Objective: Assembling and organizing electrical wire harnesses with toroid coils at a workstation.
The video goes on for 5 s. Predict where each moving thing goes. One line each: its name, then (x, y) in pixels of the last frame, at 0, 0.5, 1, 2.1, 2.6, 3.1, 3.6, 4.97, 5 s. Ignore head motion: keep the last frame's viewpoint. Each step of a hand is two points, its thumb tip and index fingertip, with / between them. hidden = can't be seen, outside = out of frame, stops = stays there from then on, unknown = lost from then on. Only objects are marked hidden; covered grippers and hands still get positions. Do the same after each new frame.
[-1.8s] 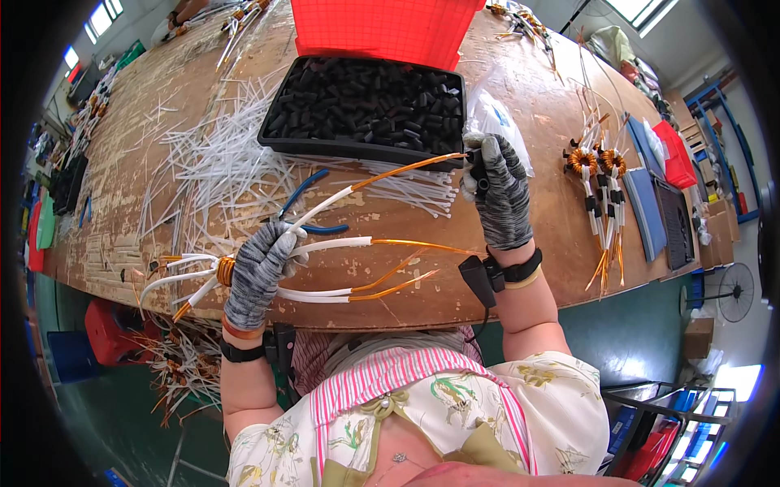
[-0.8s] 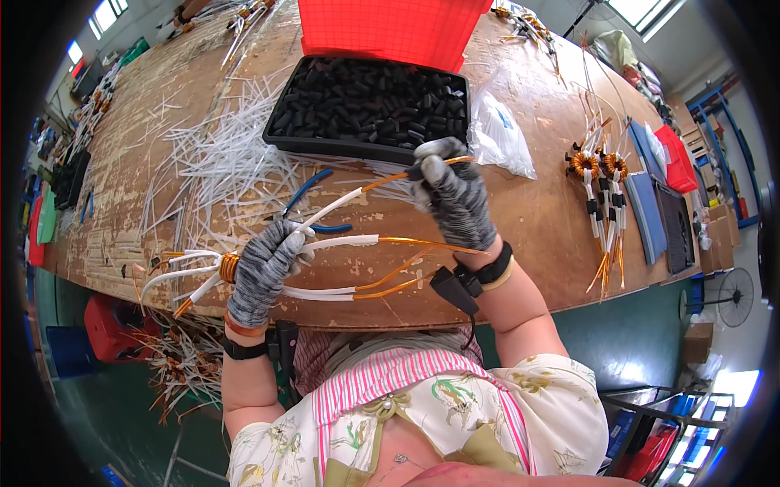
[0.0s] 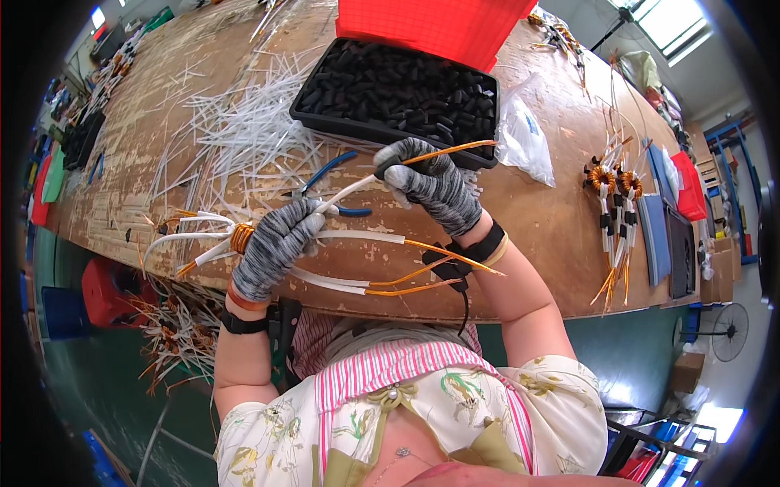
short black cylindrical sleeve: (386, 169) (336, 203) (322, 208) (307, 198) (303, 195) stops
short black cylindrical sleeve: hidden hidden hidden (513, 177) (486, 196) (492, 173) (505, 183) (401, 183) (401, 182)
left hand: (320, 223)/(329, 212) (317, 225)/(324, 207) (324, 220)/(328, 192) (313, 211)/(317, 196) (311, 201)/(316, 189) stops
right hand: (391, 180)/(383, 164) (346, 214)/(334, 190) (350, 231)/(341, 200) (536, 147)/(516, 149) (500, 177)/(475, 164) (508, 177)/(494, 160) (525, 181)/(499, 172) (466, 172)/(429, 161) (459, 174)/(428, 165)

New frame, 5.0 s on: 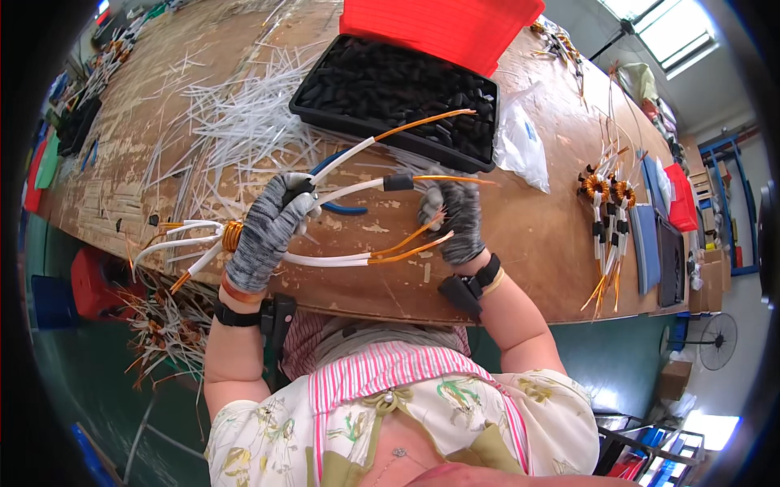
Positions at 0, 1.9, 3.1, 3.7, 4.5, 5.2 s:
short black cylindrical sleeve: (399, 181) (321, 199) (314, 202) (316, 202) (314, 208) (315, 211)
left hand: (307, 198)/(311, 185) (306, 199)/(312, 177) (329, 259)/(328, 244) (323, 254)/(322, 240) (318, 252)/(317, 237) (319, 265)/(321, 248)
right hand: (456, 176)/(424, 166) (323, 211)/(321, 194) (320, 192)/(309, 185) (394, 239)/(368, 221) (525, 210)/(496, 234) (439, 212)/(418, 213)

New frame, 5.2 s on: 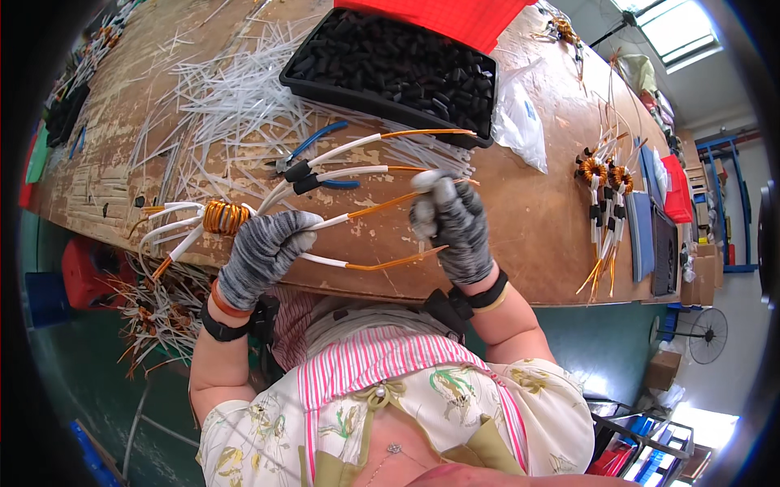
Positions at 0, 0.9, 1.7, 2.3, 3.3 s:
short black cylindrical sleeve: hidden (462, 188) (458, 164) (466, 167) (443, 180)
right hand: (439, 186)/(415, 186) (484, 183)/(478, 161) (468, 173)/(458, 151) (486, 164)/(465, 147) (456, 189)/(439, 166)

